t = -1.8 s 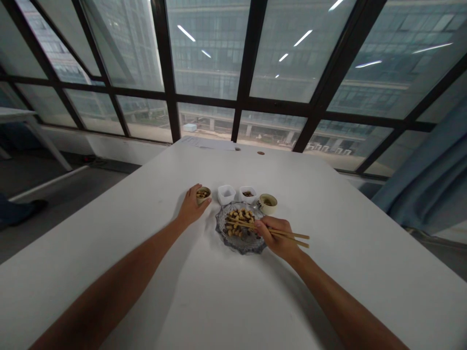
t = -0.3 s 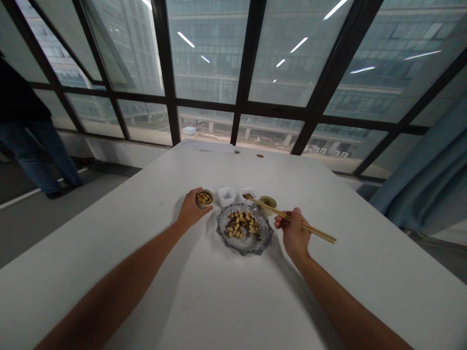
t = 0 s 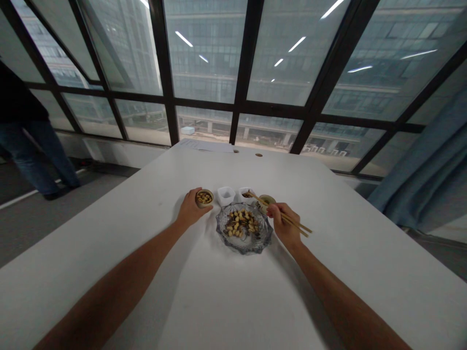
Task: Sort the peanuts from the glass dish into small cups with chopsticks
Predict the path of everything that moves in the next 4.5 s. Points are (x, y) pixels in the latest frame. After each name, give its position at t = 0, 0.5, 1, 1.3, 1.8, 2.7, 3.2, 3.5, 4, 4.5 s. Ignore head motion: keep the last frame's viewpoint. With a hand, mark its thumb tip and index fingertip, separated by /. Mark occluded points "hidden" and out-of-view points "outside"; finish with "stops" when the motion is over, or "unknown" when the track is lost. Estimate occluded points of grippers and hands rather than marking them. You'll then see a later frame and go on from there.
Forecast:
pair of wooden chopsticks: (279, 213) (291, 217) (293, 210) (287, 210) (285, 211) (286, 213) (294, 234) (290, 235) stops
right hand: (273, 205)/(269, 209) (276, 206)/(279, 224) (276, 201)/(279, 216) (272, 201)/(275, 215) (269, 201)/(272, 216) (291, 198)/(286, 212) (291, 222)/(280, 229) (287, 223)/(276, 231) (286, 225)/(276, 234) (280, 224)/(274, 234)

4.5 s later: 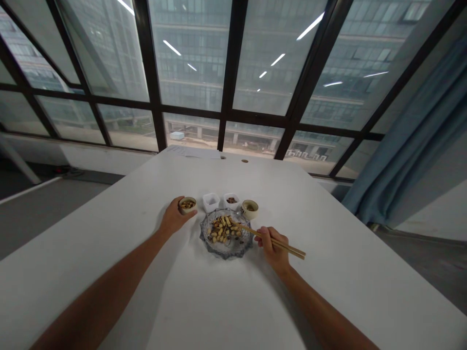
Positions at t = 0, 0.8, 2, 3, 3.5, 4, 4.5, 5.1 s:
pair of wooden chopsticks: (270, 239) (274, 236) (277, 229) (276, 227) (279, 228) (282, 227) (285, 224) (274, 215)
left hand: (195, 211)/(185, 199) (196, 211)/(186, 198) (196, 211)/(184, 198) (213, 202)/(206, 186) (231, 205)/(229, 188) (230, 206)/(231, 187) (232, 206)/(232, 189) (235, 207)/(232, 190)
right hand: (261, 228)/(257, 238) (273, 223)/(264, 233) (285, 218)/(275, 227) (287, 217)/(275, 225) (291, 217)/(277, 225) (294, 218)/(280, 224) (299, 216)/(284, 222) (271, 204)/(264, 211)

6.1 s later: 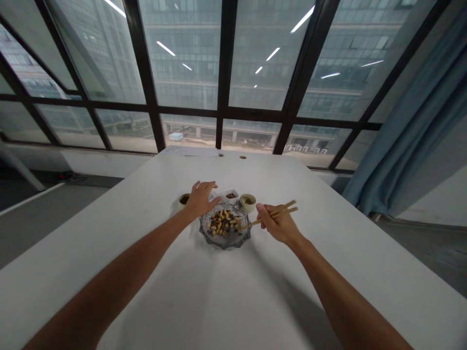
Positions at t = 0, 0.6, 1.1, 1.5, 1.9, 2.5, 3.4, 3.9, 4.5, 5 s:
pair of wooden chopsticks: (270, 216) (270, 226) (266, 233) (262, 234) (261, 235) (268, 233) (264, 232) (268, 222) (271, 233) (272, 226)
round beige cup of peanuts: (184, 201) (189, 202) (189, 202) (189, 202) (191, 202) stops
left hand: (218, 197)/(217, 187) (196, 204)/(186, 193) (195, 205)/(187, 193) (196, 205)/(187, 193) (196, 205)/(188, 193) (198, 206)/(189, 193) (198, 206)/(190, 194) (198, 207)/(189, 194) (199, 212)/(190, 196) (198, 212)/(190, 196)
right hand: (257, 205)/(258, 222) (263, 214)/(258, 226) (258, 223)/(255, 234) (251, 226)/(252, 236) (251, 226)/(252, 237) (262, 220)/(255, 231) (257, 221)/(255, 235) (274, 209)/(267, 222) (267, 222)/(258, 229) (276, 213)/(264, 223)

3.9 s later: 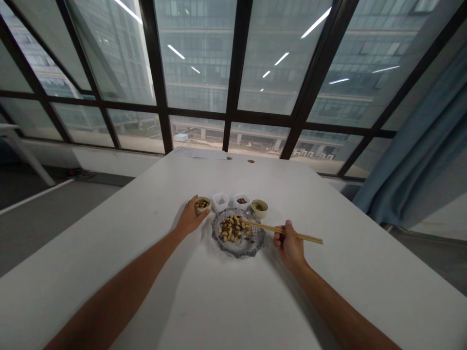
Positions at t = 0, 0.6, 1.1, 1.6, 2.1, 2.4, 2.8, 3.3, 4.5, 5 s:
pair of wooden chopsticks: (281, 230) (286, 243) (286, 235) (282, 233) (281, 232) (282, 231) (285, 232) (288, 246) (277, 223) (280, 236)
left hand: (207, 210)/(198, 196) (208, 216)/(199, 199) (207, 216)/(200, 199) (208, 216)/(200, 199) (207, 209)/(194, 196) (218, 205)/(213, 190) (221, 208)/(222, 190) (220, 207)/(218, 190) (205, 207)/(195, 194) unknown
right hand: (289, 218)/(279, 230) (282, 231)/(271, 238) (291, 222)/(277, 232) (287, 221)/(275, 232) (288, 220)/(279, 230) (292, 219)/(280, 230) (294, 221)/(281, 230) (281, 231)/(269, 235) (265, 214)/(268, 229) (269, 223)/(263, 234)

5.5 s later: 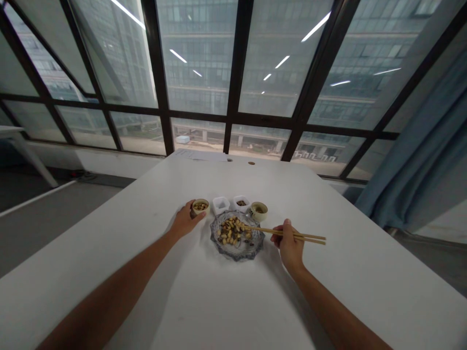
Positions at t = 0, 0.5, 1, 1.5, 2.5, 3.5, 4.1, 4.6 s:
pair of wooden chopsticks: (284, 233) (279, 232) (283, 233) (285, 233) (264, 215) (276, 220) (277, 223) (275, 226)
right hand: (286, 219)/(275, 231) (287, 219)/(277, 229) (290, 220)/(280, 230) (291, 222)/(278, 230) (264, 201)/(254, 213) (266, 208)/(264, 220) (262, 214)/(265, 230) (261, 219)/(265, 234)

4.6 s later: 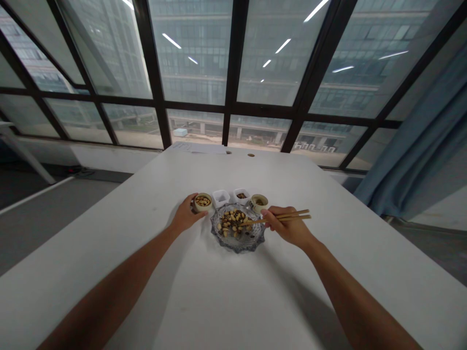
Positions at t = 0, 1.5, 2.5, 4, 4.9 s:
right hand: (261, 211)/(265, 225) (267, 202)/(267, 215) (284, 202)/(280, 214) (269, 208)/(269, 224) (260, 211)/(264, 223)

